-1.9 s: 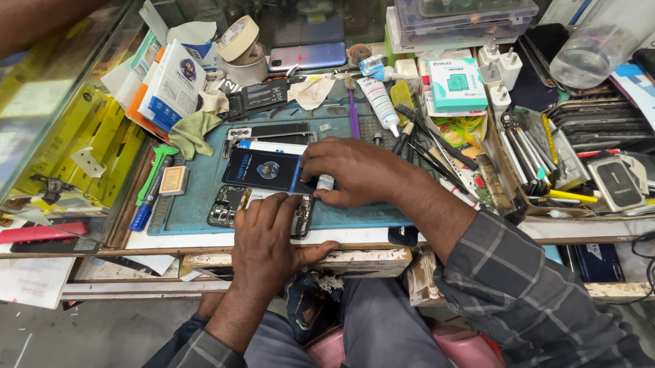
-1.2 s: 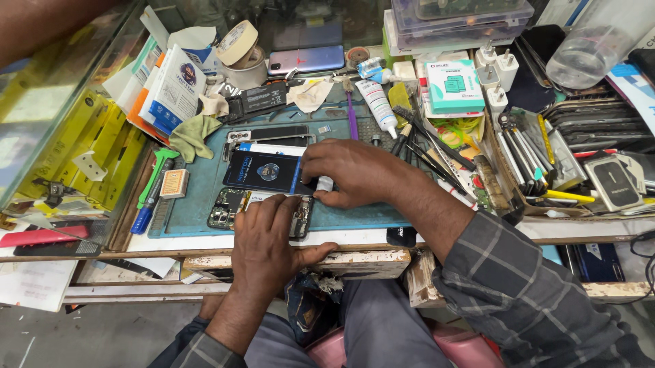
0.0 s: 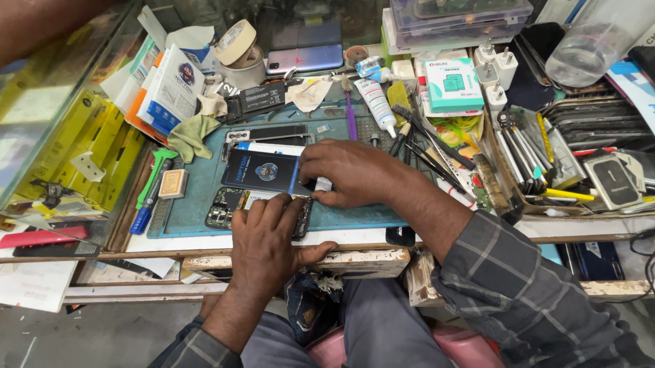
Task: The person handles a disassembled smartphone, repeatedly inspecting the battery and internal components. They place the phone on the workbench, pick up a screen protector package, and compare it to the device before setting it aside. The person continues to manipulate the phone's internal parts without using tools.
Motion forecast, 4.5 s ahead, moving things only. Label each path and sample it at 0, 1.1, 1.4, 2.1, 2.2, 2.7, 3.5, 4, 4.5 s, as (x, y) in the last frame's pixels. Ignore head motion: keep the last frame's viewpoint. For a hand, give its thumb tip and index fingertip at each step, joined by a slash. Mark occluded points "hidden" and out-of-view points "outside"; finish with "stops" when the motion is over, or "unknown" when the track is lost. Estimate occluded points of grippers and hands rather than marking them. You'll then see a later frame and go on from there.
left hand: (333, 249)/(298, 200) (273, 200)/(281, 153) (276, 195)/(283, 155) (280, 196)/(277, 157) (280, 195)/(277, 157) (279, 196)/(276, 160) (279, 196)/(275, 163) stops
right hand: (317, 200)/(305, 181) (320, 197)/(308, 181) (319, 195)/(306, 181) (318, 199)/(306, 194) (317, 198)/(307, 194) (320, 199)/(305, 197) (316, 204)/(302, 197) (326, 210)/(301, 194) (321, 211)/(311, 202)

